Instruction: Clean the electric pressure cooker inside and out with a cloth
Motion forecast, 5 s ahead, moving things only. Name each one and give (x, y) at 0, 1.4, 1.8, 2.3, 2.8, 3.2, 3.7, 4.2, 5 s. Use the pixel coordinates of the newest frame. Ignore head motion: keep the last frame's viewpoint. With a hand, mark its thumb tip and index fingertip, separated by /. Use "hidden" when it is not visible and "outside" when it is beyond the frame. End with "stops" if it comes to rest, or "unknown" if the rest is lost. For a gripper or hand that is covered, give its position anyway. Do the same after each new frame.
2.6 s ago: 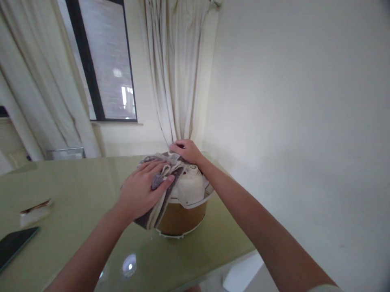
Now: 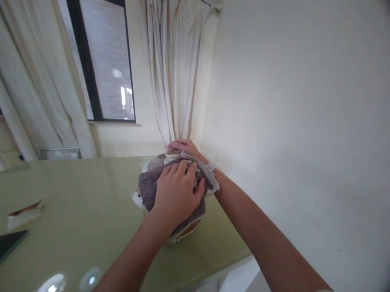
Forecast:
gray cleaning cloth: (174, 191) (171, 205) (171, 230) (162, 223) (109, 243) (136, 209) (141, 204) (148, 207) (139, 188)
white and gold electric pressure cooker: (174, 197) (174, 197) (174, 197) (173, 197) (163, 208) (161, 183) stops
left hand: (201, 177)/(197, 166) (191, 228)/(195, 223) (186, 248)/(193, 239) (182, 243)/(189, 235) (109, 243)/(97, 241) (160, 217)/(163, 203) (166, 201)/(163, 205) (179, 225)/(178, 221) (143, 174)/(143, 172)
right hand: (170, 141)/(170, 148) (168, 149)/(168, 152) (164, 156)/(165, 151) (162, 157)/(175, 152) (151, 153)/(161, 158) (146, 165)/(161, 159) (158, 153)/(169, 150) (159, 154)/(155, 150) (158, 145)/(154, 146)

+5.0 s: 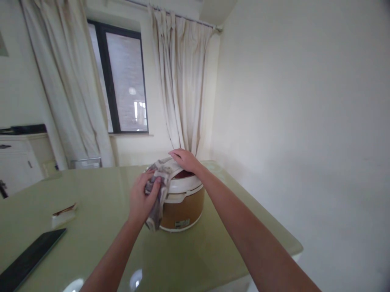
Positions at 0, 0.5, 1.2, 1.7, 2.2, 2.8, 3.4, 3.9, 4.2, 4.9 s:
gray cleaning cloth: (157, 193) (165, 195) (158, 194) (167, 194) (166, 189) (167, 197) (164, 199) (161, 193) (160, 201) (167, 197)
left hand: (160, 180)/(159, 178) (183, 199)/(183, 188) (164, 197)/(165, 191) (191, 195)/(192, 187) (180, 183)/(183, 172) (174, 198)/(184, 186) (175, 196)/(181, 184) (158, 189)/(158, 178) (176, 197)/(184, 183) (184, 199)/(191, 191)
right hand: (171, 154)/(167, 155) (171, 158)/(168, 155) (179, 153)/(177, 155) (182, 153)/(178, 155) (190, 158)/(179, 156) (186, 160)/(178, 153) (178, 165)/(174, 155) (170, 157)/(172, 152) stops

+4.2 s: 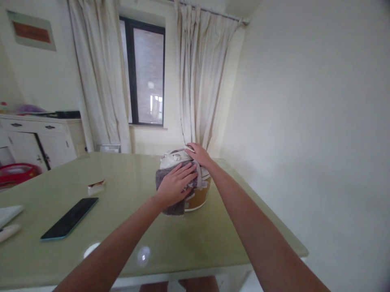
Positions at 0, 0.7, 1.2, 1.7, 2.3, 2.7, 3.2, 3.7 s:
gray cleaning cloth: (177, 187) (182, 184) (181, 200) (195, 201) (182, 180) (156, 180) (177, 185) (177, 179)
white and gold electric pressure cooker: (186, 179) (186, 179) (186, 179) (186, 179) (186, 179) (178, 182) stops
left hand: (190, 185)/(198, 175) (196, 189)/(204, 183) (185, 213)/(197, 215) (202, 187)/(204, 180) (194, 184)/(203, 177) (156, 175)/(158, 164) (201, 173)/(199, 168) (172, 138)/(174, 140)
right hand: (186, 149)/(186, 145) (185, 149)/(187, 146) (186, 150)/(184, 146) (185, 150)/(184, 145) (186, 151)/(182, 146) (170, 154)/(173, 150) (194, 134)/(185, 138) (167, 182)/(172, 163)

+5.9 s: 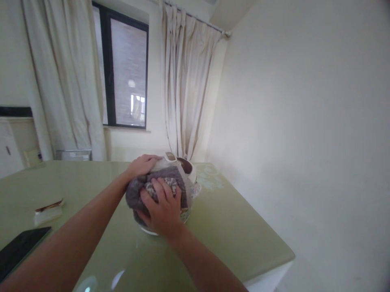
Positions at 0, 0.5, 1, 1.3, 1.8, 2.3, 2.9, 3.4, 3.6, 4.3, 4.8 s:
gray cleaning cloth: (161, 190) (186, 217) (190, 204) (194, 196) (182, 197) (192, 165) (191, 190) (190, 215) (173, 223) (160, 197) (185, 180)
right hand: (139, 212)/(140, 194) (185, 207)/(191, 190) unknown

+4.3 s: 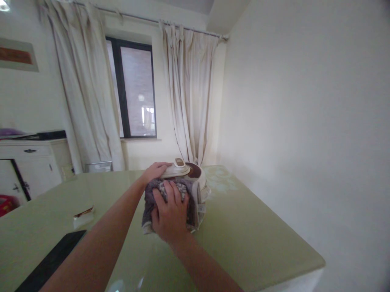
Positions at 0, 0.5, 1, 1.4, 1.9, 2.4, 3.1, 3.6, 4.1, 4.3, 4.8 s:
gray cleaning cloth: (172, 201) (194, 184) (197, 169) (188, 186) (201, 181) (183, 183) (193, 173) (198, 168) (205, 214) (196, 218) (161, 227)
right hand: (152, 210)/(153, 192) (190, 177)/(186, 170) (190, 158)/(188, 158) (176, 206)/(183, 177) (196, 169)/(197, 169) (172, 183)/(175, 172) unknown

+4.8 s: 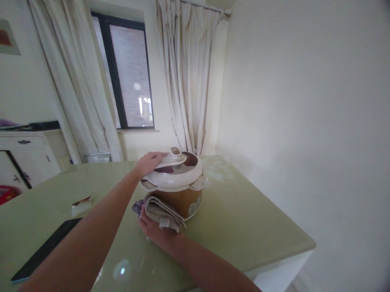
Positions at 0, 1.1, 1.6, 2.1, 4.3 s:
gray cleaning cloth: (160, 213) (194, 166) (196, 158) (208, 173) hidden
right hand: (147, 224)/(137, 225) (189, 152)/(189, 153) (190, 150)/(188, 151) (205, 166)/(200, 163) unknown

